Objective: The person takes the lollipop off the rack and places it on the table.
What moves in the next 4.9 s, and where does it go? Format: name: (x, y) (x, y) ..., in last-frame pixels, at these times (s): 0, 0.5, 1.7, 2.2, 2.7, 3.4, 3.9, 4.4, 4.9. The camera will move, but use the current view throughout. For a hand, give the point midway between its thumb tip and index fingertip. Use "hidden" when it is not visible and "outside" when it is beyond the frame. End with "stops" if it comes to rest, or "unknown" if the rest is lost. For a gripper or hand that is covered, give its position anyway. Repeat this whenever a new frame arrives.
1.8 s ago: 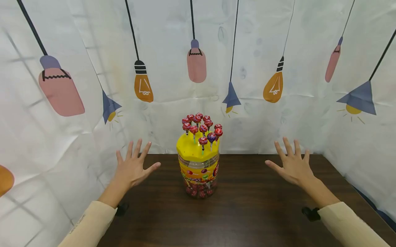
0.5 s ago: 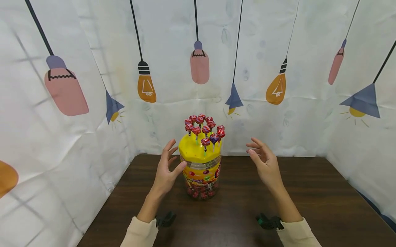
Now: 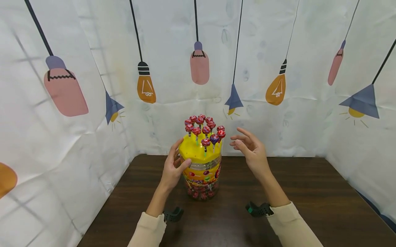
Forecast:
dark red lollipop with green stick: (221, 128) (221, 128) (222, 126) (243, 135) (246, 145) (244, 152) (244, 163) (243, 168) (241, 170)
right hand: (232, 135) (224, 128) (216, 125) (236, 134) (240, 146) (239, 154) (238, 164) (238, 170) (236, 172)

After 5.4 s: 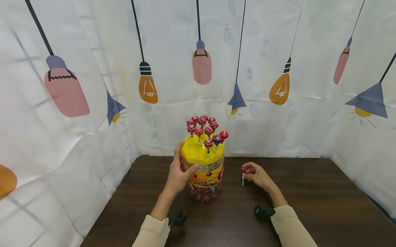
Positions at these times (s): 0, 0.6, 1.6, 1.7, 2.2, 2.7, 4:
right hand: (238, 173) (236, 174) (241, 166) (241, 162) (236, 147) (227, 144) (216, 136)

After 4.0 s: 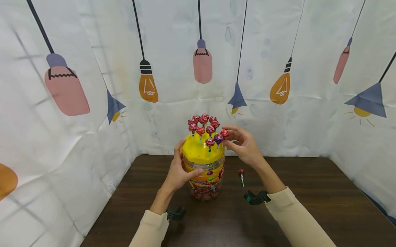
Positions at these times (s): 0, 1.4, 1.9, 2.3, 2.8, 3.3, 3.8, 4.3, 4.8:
red lollipop with white stick: (225, 134) (232, 133) (240, 139) (244, 144) (247, 149) (249, 150) (253, 154) (252, 162) (251, 167)
right hand: (217, 135) (223, 134) (232, 139) (236, 145) (240, 150) (242, 151) (246, 155) (245, 163) (244, 167)

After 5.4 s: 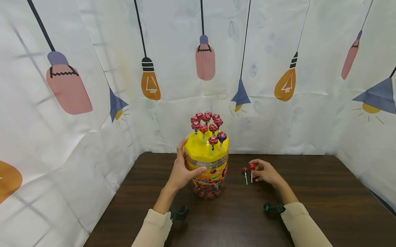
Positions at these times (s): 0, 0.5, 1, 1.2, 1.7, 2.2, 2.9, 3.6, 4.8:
right hand: (245, 169) (244, 171) (244, 172) (246, 169) (246, 154) (240, 150) (228, 143) (218, 139) (219, 133)

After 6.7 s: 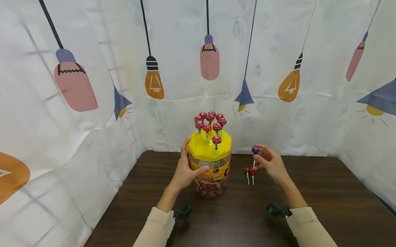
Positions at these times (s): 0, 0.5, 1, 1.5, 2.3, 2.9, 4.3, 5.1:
purple lollipop with white stick: (256, 151) (258, 155) (260, 161) (260, 166) (261, 169) (260, 171) (258, 179) (258, 179)
right hand: (250, 151) (253, 155) (254, 161) (255, 167) (254, 171) (254, 172) (234, 152) (214, 142)

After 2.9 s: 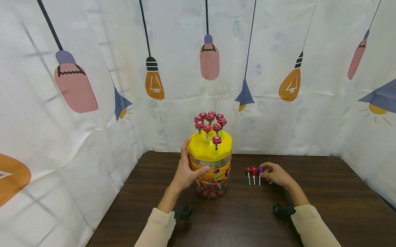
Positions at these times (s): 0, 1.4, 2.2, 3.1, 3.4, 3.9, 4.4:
purple lollipop with white stick: (260, 172) (258, 180) stops
pink-red lollipop with green stick: (217, 141) (217, 141) (217, 141) (217, 139) (220, 136) (232, 140) (245, 153)
right hand: (255, 172) (234, 153) (214, 142) (211, 139) (214, 137) (227, 141) (240, 154)

